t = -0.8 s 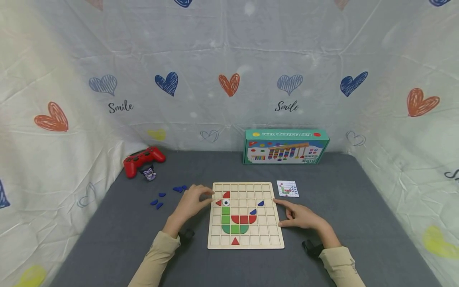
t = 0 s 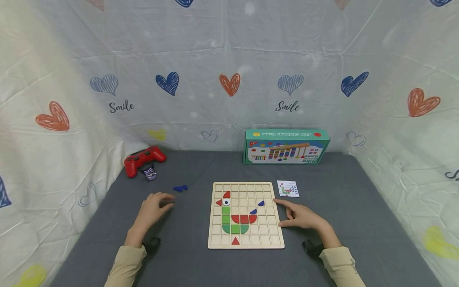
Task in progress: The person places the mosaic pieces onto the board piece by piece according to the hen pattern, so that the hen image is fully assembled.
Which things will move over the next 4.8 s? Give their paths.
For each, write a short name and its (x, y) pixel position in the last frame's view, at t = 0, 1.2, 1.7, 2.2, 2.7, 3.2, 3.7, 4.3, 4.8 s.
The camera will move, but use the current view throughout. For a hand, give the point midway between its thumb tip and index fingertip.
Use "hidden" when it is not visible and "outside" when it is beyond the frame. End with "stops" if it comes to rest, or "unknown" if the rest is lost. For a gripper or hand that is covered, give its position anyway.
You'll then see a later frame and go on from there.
blue semicircle mosaic piece: hidden (155, 201) (162, 199) (173, 199) (187, 199) (203, 199) (219, 200) (235, 200) (247, 200)
left hand: (171, 202) (154, 203) (160, 200) (173, 200) (187, 200) (203, 200) (220, 202) (236, 201) (248, 202)

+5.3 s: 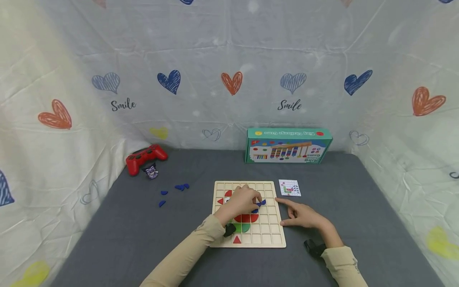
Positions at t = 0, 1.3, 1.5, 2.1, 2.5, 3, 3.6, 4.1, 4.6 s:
left hand: (259, 206) (264, 210) (262, 209) (248, 207) (228, 204) (201, 204) (173, 205) (165, 205) (159, 205)

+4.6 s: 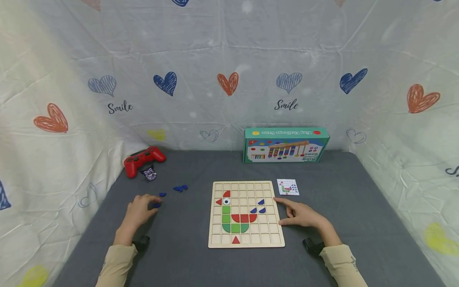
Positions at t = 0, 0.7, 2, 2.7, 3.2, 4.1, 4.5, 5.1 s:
blue semicircle mosaic piece: (158, 205) (160, 205) (196, 208) (222, 209) (240, 215) (261, 218) stops
left hand: (158, 207) (159, 207) (196, 209) (223, 210) (240, 214) (261, 220) (264, 221) (260, 217)

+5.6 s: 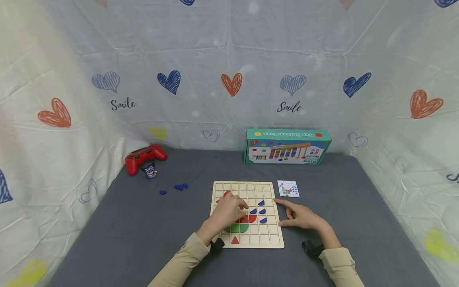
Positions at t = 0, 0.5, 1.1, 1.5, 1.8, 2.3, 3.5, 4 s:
blue semicircle mosaic piece: (163, 192) (163, 192) (163, 192) (163, 192) (163, 192) (163, 192) (173, 192) (186, 192)
left hand: (245, 211) (224, 207) (194, 202) (179, 198) (170, 194) (164, 193) (173, 193) (186, 193)

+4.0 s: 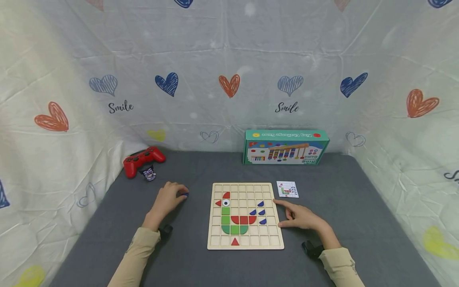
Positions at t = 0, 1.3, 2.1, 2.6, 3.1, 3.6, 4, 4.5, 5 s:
blue semicircle mosaic piece: (185, 194) (211, 196) (228, 197) (239, 197) (250, 199) (260, 199) (265, 199) (267, 201) (268, 204)
left hand: (185, 195) (212, 199) (229, 199) (240, 200) (251, 202) (260, 203) (266, 203) stops

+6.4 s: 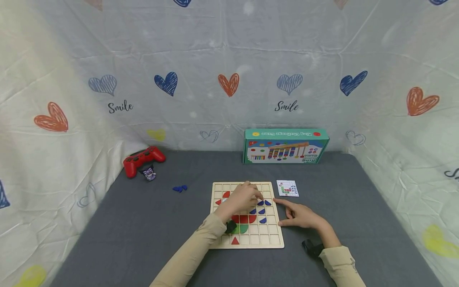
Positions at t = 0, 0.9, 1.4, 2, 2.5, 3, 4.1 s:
left hand: (260, 202) (233, 199) (212, 199) (187, 200) (174, 197) (174, 191) (176, 194)

